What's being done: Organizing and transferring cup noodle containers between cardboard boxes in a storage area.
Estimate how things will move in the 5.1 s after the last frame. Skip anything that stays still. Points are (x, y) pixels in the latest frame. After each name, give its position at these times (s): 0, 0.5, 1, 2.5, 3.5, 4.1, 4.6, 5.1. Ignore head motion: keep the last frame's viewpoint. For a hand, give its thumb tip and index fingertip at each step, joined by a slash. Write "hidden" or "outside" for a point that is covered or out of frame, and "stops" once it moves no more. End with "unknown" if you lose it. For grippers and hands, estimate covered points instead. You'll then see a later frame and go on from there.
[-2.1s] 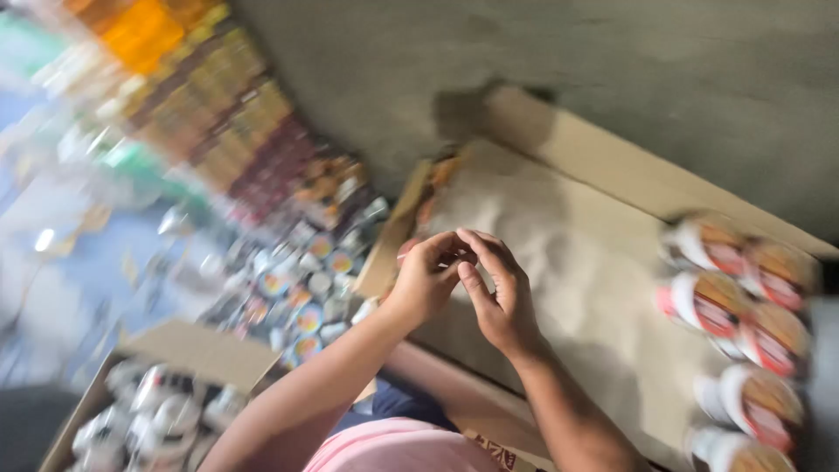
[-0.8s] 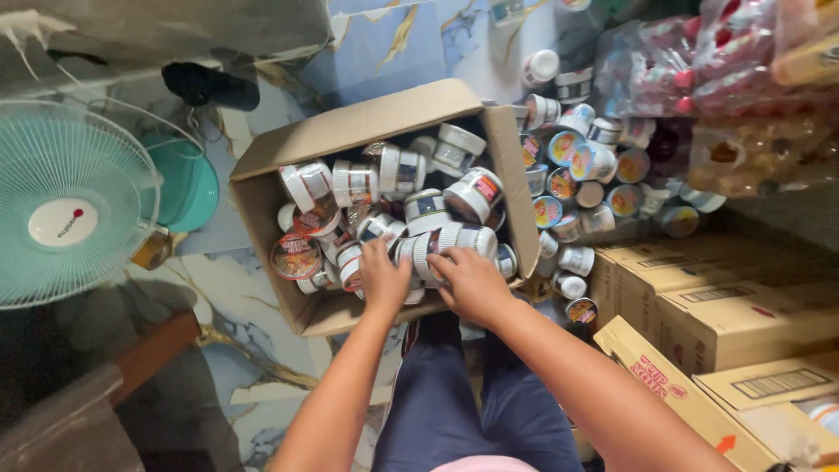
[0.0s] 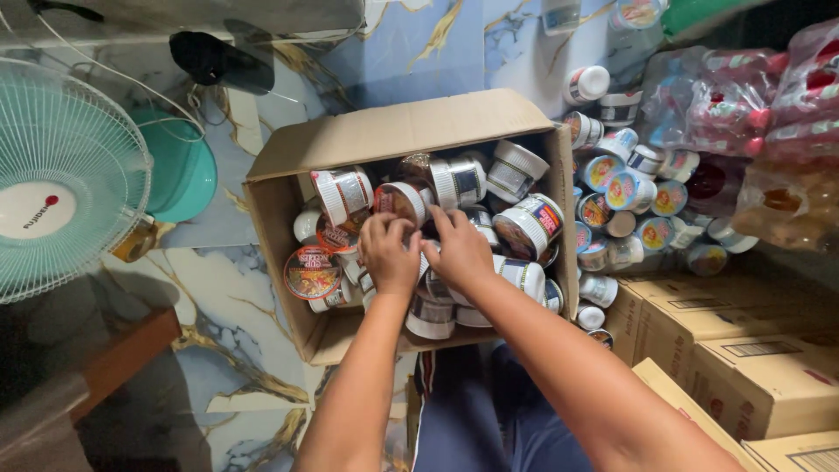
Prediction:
red-rimmed noodle cup: (342, 194) (375, 199) (398, 196) hidden outside outside stops
red-rimmed noodle cup: (401, 203) (427, 207) (437, 221) hidden outside outside outside outside
left hand: (412, 230)/(404, 225) (395, 204)/(335, 174) (385, 187)/(366, 183) unknown
right hand: (424, 243)/(435, 205) (449, 227)/(420, 195) (435, 263)/(437, 208) unknown

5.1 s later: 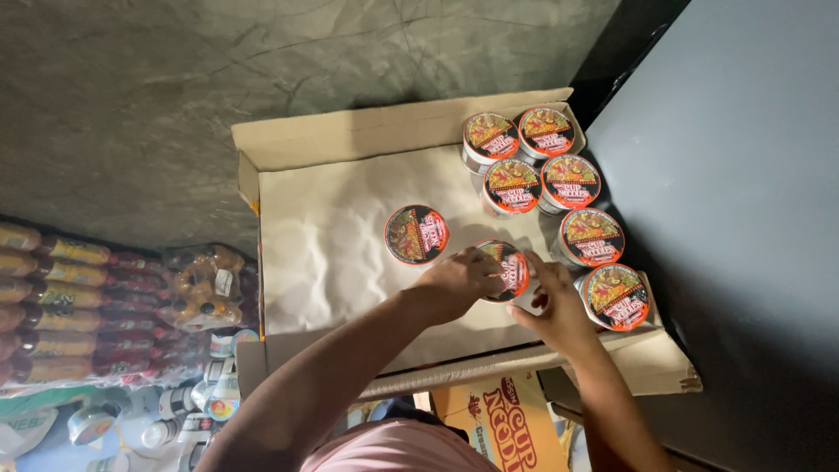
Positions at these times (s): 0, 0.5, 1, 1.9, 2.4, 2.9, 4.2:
red-rimmed noodle cup: (417, 235) (417, 235) (417, 235) (417, 235) (424, 250) (465, 287) (507, 304)
red-rimmed noodle cup: (502, 270) (512, 262) (519, 249) (521, 234) stops
left hand: (480, 293)/(499, 290) (487, 293)/(484, 246) (498, 267)/(499, 261) (475, 256)/(477, 240) (410, 258)/(402, 226) (446, 292)/(439, 278) (482, 310)/(484, 284)
right hand: (511, 310)/(527, 253) (515, 297)/(536, 285) (525, 283)/(532, 269) (538, 280)/(536, 261) (430, 297)/(458, 239) (465, 324)/(495, 265) (513, 326)/(530, 287)

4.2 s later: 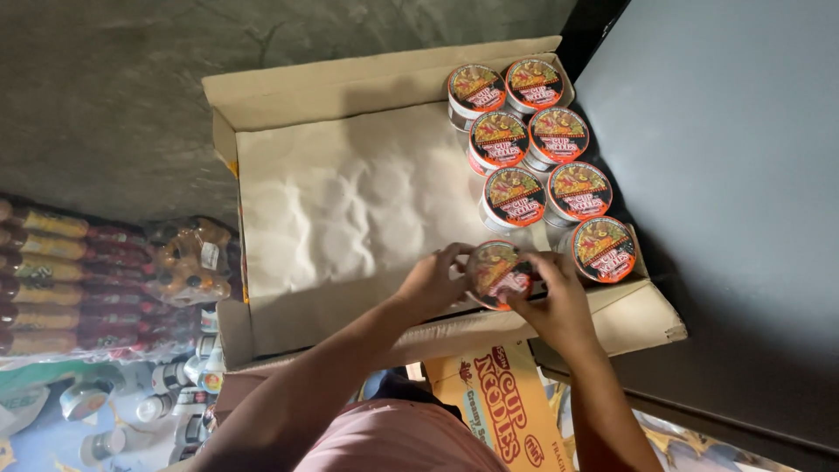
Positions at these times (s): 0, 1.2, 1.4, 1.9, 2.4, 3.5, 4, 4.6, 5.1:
red-rimmed noodle cup: (499, 274) (555, 295) stops
left hand: (474, 280)/(476, 254) (420, 257)/(424, 239) (268, 313)/(263, 288) outside outside outside outside outside outside
right hand: (506, 296)/(523, 255) (420, 284)/(413, 251) (272, 334)/(237, 310) outside outside outside outside outside outside

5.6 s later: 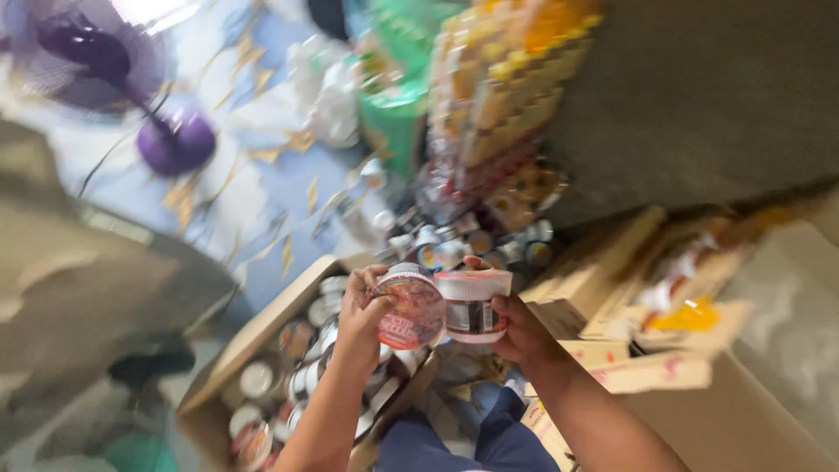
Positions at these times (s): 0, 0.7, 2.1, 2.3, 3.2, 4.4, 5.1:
red-rimmed noodle cup: (473, 304) outside outside outside outside outside outside
red-rimmed noodle cup: (409, 309) (838, 297) outside outside outside outside outside
left hand: (390, 304)/(373, 291) outside/(829, 254) outside outside outside outside (765, 267)/(776, 246)
right hand: (497, 302)/(466, 261) outside (820, 415)/outside (819, 417)/outside outside outside (780, 316)/(789, 299)

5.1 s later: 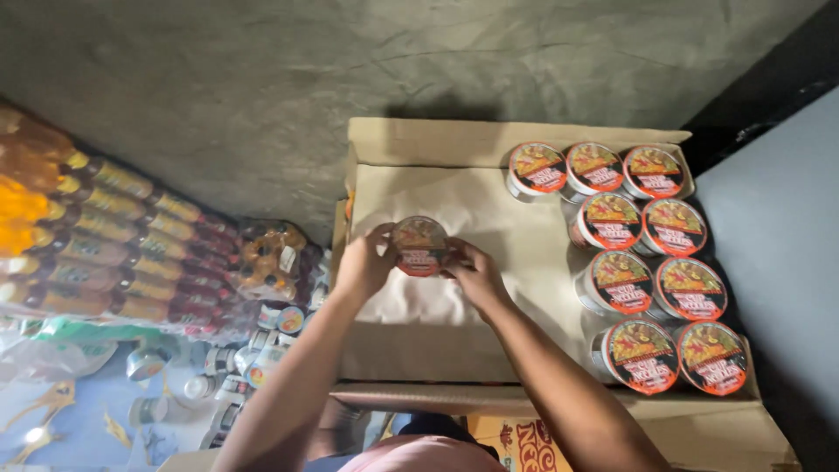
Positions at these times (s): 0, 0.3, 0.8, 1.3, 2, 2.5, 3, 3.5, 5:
red-rimmed noodle cup: (419, 245) (453, 247) (541, 228) (549, 223) (590, 231) stops
left hand: (395, 248)/(391, 226) (432, 251)/(429, 231) (524, 236)/(514, 216) (532, 232)/(521, 214) (316, 298)/(319, 293) outside outside outside outside
right hand: (445, 262)/(445, 242) (477, 264)/(479, 242) (532, 261)/(561, 231) (541, 257)/(570, 228) (315, 319)/(297, 299) outside outside outside outside/(237, 423)

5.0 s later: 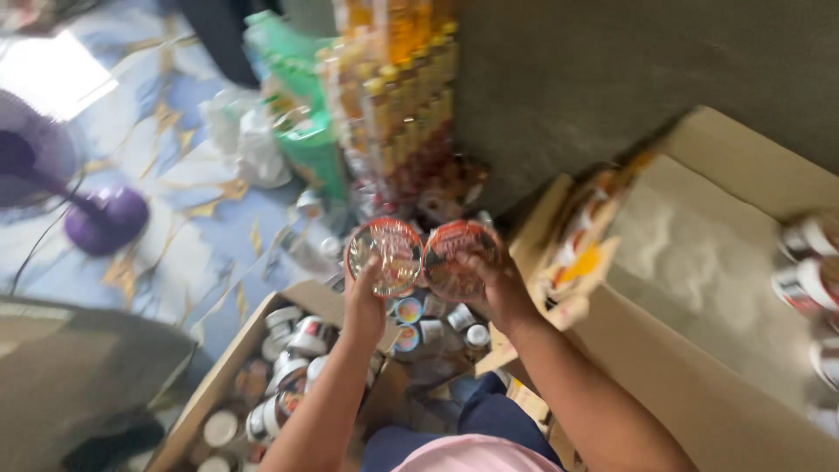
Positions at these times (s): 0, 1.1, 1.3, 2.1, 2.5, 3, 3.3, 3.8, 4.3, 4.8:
red-rimmed noodle cup: (385, 257) (693, 246) (689, 242) (675, 241) (675, 241) (675, 241) (675, 241) (674, 234) (653, 260) (674, 287)
red-rimmed noodle cup: (460, 260) (718, 303) (716, 301) (771, 321) (821, 337) (830, 351) (832, 351) (831, 333) stops
left hand: (375, 262)/(369, 236) (681, 242)/(655, 225) (673, 236)/(649, 212) (730, 345)/(726, 315) (756, 354)/(743, 287) (772, 334)/(752, 344) (770, 335)/(758, 348) (666, 226)/(681, 191) (643, 236)/(661, 227) (658, 271)/(667, 248)
right hand: (465, 256)/(469, 225) (721, 297)/(714, 290) (721, 295)/(714, 294) (764, 351)/(800, 332) (789, 372)/(832, 354) (810, 380)/(821, 368) (816, 379)/(826, 364) (694, 297)/(723, 270) (673, 301)/(681, 281) (676, 318)/(730, 279)

